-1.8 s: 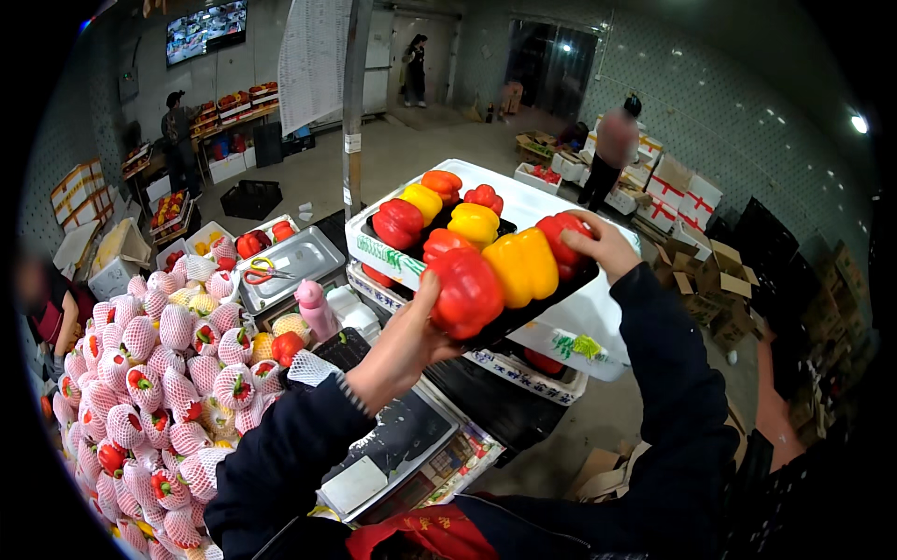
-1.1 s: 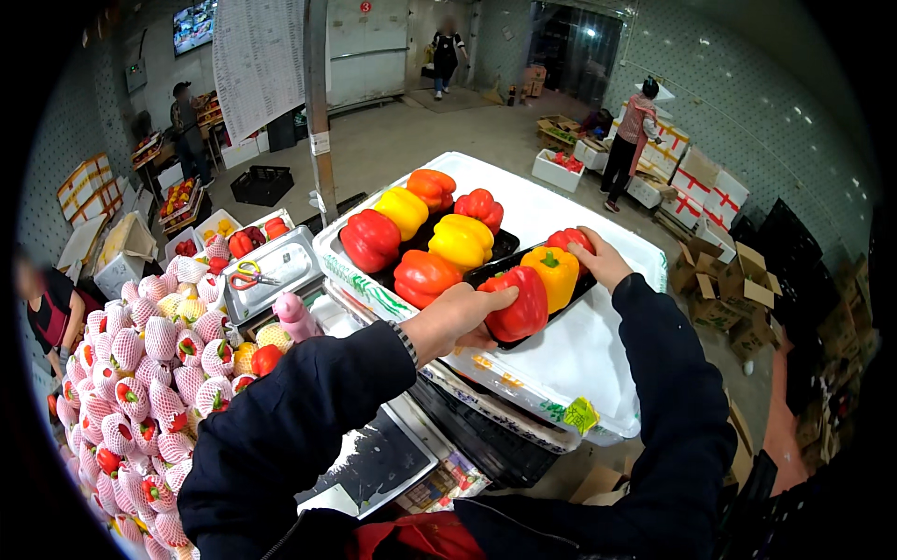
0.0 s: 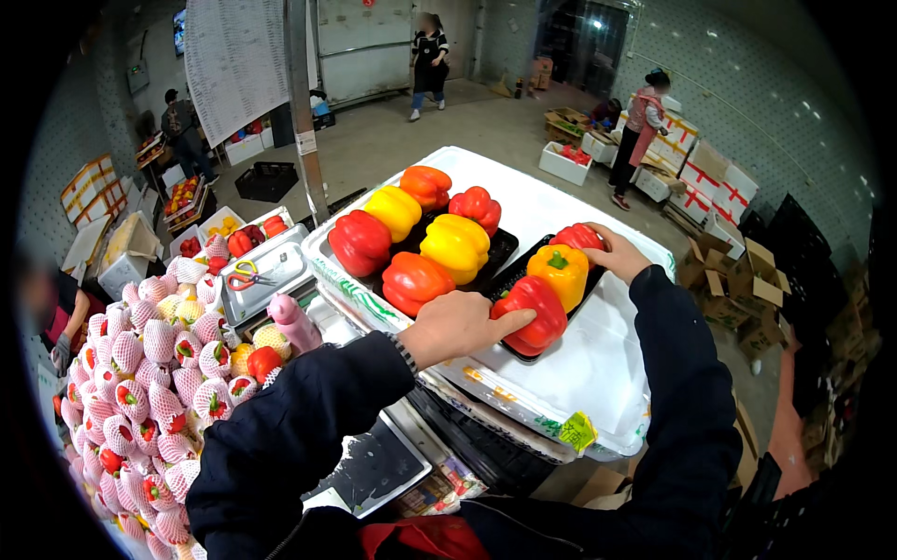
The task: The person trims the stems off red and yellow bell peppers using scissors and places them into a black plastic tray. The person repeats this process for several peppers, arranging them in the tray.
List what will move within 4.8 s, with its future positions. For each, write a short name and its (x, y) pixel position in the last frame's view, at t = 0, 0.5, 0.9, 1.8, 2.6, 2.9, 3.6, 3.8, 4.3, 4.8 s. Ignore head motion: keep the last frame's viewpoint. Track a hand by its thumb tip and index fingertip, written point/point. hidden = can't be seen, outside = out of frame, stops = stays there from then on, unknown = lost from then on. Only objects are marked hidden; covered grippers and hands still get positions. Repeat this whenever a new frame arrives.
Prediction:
black plastic tray of three bell peppers: (551, 290) (534, 298) (535, 300) (529, 300) (525, 306) (527, 303) (513, 308) stops
orange-yellow bell pepper: (558, 273) (542, 283) (546, 282) (535, 282) (518, 285) stops
left hand: (533, 319)/(474, 338) (514, 349)/(482, 307) (515, 369)/(533, 303) (508, 371)/(517, 306) (512, 375)/(521, 307) (514, 368)/(516, 296) (412, 497)/(407, 471) (334, 518)/(329, 506) (275, 554)/(272, 547) (271, 543)/(268, 536)
right hand: (582, 252)/(584, 227) (560, 259)/(565, 222) (549, 299)/(558, 257) (543, 309)/(553, 255) (507, 272)/(508, 251) (551, 244)/(555, 223) (448, 427)/(431, 387) (352, 495)/(341, 475) (263, 447)/(255, 440) (268, 439)/(263, 414)

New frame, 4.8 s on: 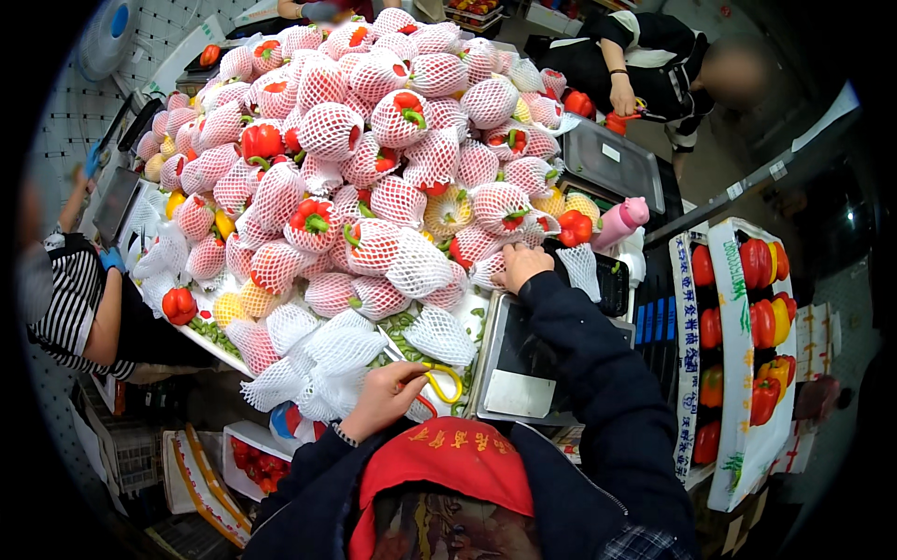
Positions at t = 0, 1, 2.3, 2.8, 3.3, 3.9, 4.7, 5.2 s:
red bell pepper: (493, 269) (514, 262) (455, 260) (453, 249) (379, 335) (340, 357) (352, 368) (346, 369)
white foam net sleeve: (489, 270) (507, 258) (455, 226) (395, 368) hidden hidden hidden hidden
scissors with red and yellow handles: (425, 375) (425, 375) (425, 375) (425, 375) (425, 375) (426, 390) (415, 395) (428, 396)
left hand: (424, 381)/(424, 370) (513, 277)/(505, 246) (437, 217)/(436, 205) (385, 356)/(384, 347) (349, 336)/(371, 317) (321, 362)/(329, 339) (313, 352)/(355, 350) (309, 356)/(350, 355)
right hand: (495, 278)/(510, 253) (527, 256)/(522, 234) (467, 245)/(461, 236) (483, 239)/(464, 237) (412, 383)/(409, 331) (417, 402)/(422, 369) (413, 427)/(416, 387) (417, 413)/(431, 391)

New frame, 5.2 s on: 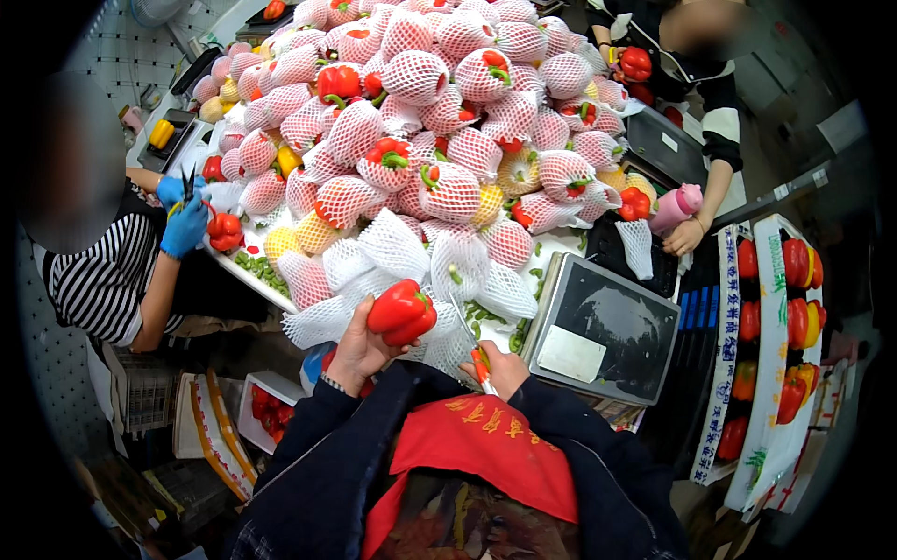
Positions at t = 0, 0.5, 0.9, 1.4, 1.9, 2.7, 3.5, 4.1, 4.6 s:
red bell pepper: (401, 312) (599, 322) (622, 324) (615, 320) stops
scissors with red and yellow handles: (475, 353) (470, 356) (467, 358) (462, 361) (518, 349) (523, 302) (508, 306) (478, 333) (495, 321)
red bell pepper: (507, 245) (507, 245) (507, 245) (505, 240) (452, 250) (473, 303) (425, 283) stops
white foam net sleeve: (507, 245) (507, 245) (507, 245) (505, 240) (450, 250) (380, 271) (387, 301) stops
left hand: (365, 294)/(406, 298) (591, 343)/(610, 299) (615, 354)/(644, 303) (511, 264)/(519, 235) (428, 238)/(447, 229) (355, 263)/(352, 233) (396, 279)/(437, 279) (384, 278)/(433, 288) (383, 282)/(425, 282)
right hand: (463, 368)/(479, 348) (452, 364)/(450, 343) (455, 365)/(452, 339) (460, 374)/(467, 352) (506, 372)/(510, 354) (497, 316)/(512, 290) (486, 322)/(501, 293) (483, 345)/(488, 315) (473, 332)/(497, 314)

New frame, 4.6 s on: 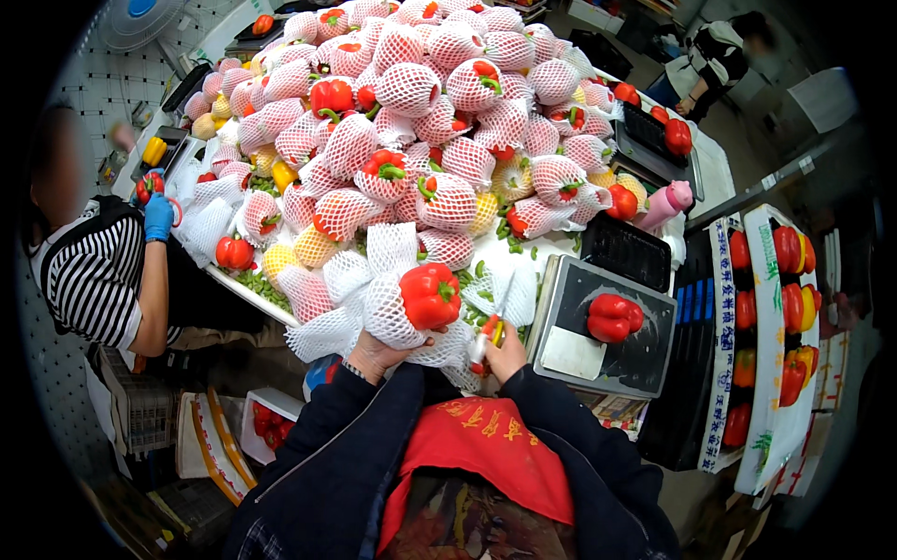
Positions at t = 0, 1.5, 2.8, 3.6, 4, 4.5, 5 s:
scissors with red and yellow handles: (495, 326) (481, 328) (493, 356) (479, 377) (503, 325) (476, 314) (476, 314)
red bell pepper: (429, 295) (642, 359) stops
white foam net sleeve: (388, 312) (401, 283) hidden hidden hidden hidden hidden
bunch of white foam net sleeves: (350, 311) (350, 311) (385, 327) (395, 316) stops
left hand: (384, 293)/(425, 291) (417, 340)/(426, 326) (410, 366)/(415, 318) (422, 347)/(441, 320) (421, 345)/(423, 337) (422, 318)/(418, 301) (378, 289)/(342, 262)
right hand: (474, 338)/(497, 319) (588, 369)/(602, 345) (481, 364)/(492, 341) (480, 397)/(479, 366) (493, 355)/(513, 324) (413, 358)/(424, 296) (424, 354)/(419, 305)

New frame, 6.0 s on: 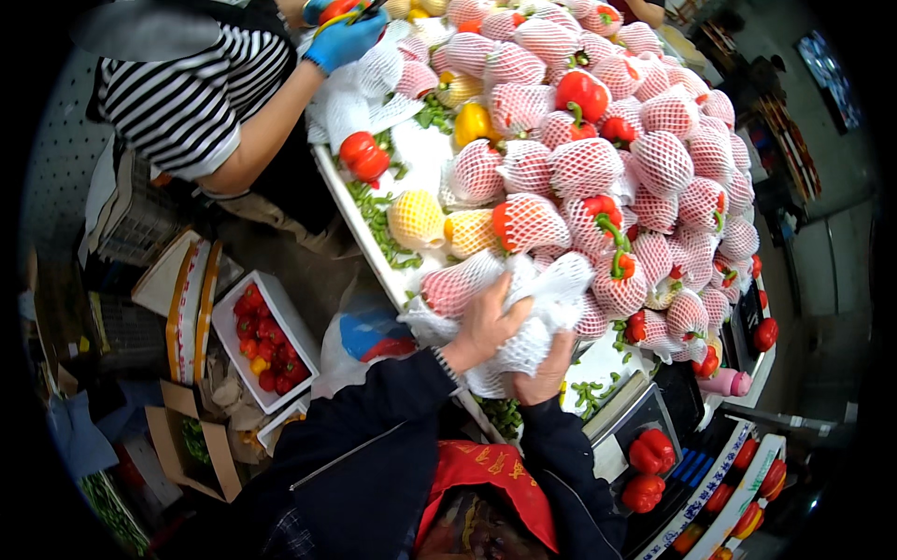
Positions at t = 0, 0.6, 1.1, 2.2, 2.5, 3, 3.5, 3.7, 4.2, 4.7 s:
bunch of white foam net sleeves: (530, 311) (545, 365) (345, 370) (398, 370) hidden hidden hidden hidden hidden hidden
blue, red and white plastic sack: (367, 340) (367, 340) (367, 340) (354, 362) (362, 355) (374, 344) (369, 344) (368, 338) (378, 357) (390, 350)
left hand: (528, 301)/(518, 278) (543, 490)/(502, 359) (350, 396)/(340, 377) (406, 386)/(390, 371) (422, 374)/(415, 349) (412, 360)/(405, 339) (398, 350)/(390, 328) (393, 349)/(383, 326) (398, 382)/(382, 359) (399, 381)/(394, 371)
right hand: (513, 343)/(557, 308) (612, 405)/(591, 352) (372, 403)/(338, 384) (390, 345)/(394, 343) (386, 347)/(379, 358) (379, 370)/(375, 388) (372, 359)/(366, 382) (367, 384)/(365, 392) (517, 384)/(517, 376) (516, 375)/(518, 369)

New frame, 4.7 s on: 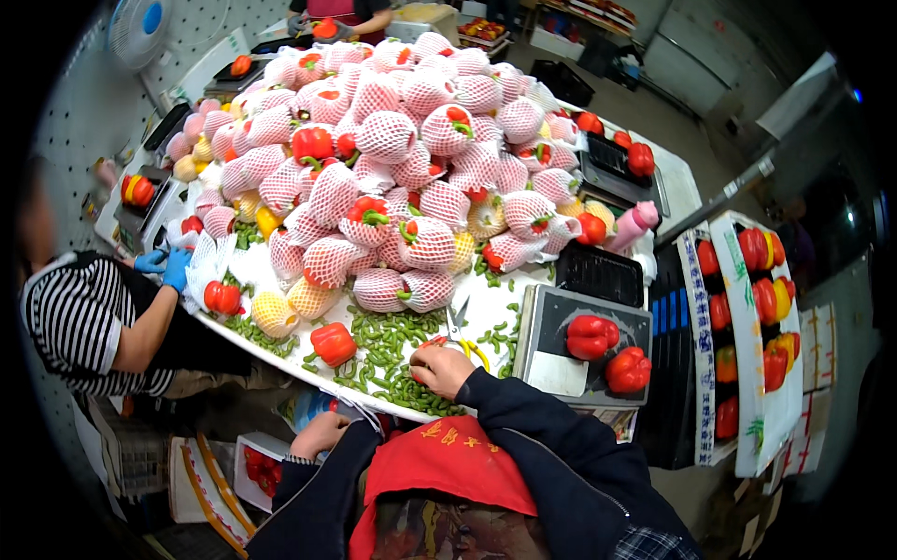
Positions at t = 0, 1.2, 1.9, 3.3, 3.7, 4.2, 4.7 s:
blue, red and white plastic sack: (320, 412) (292, 389) stops
yellow bell pepper: (275, 312) (277, 307) (373, 331) (388, 325) (389, 324) (404, 323) (408, 330)
white foam net sleeve: (275, 312) (279, 308) (368, 337) (430, 375) (422, 381) (400, 334) (433, 294)
left hand: (355, 432)/(352, 429) (299, 320)/(272, 293) (344, 324)/(360, 308) (355, 318)/(404, 322) (359, 316)/(404, 321) (382, 323)/(409, 317) (391, 318)/(411, 310)
right hand: (414, 368)/(417, 363) (458, 356)/(467, 355) (412, 324)/(403, 311) (444, 373)/(453, 338) (435, 384)/(424, 361) (413, 336)/(416, 318) (449, 295)/(449, 267)

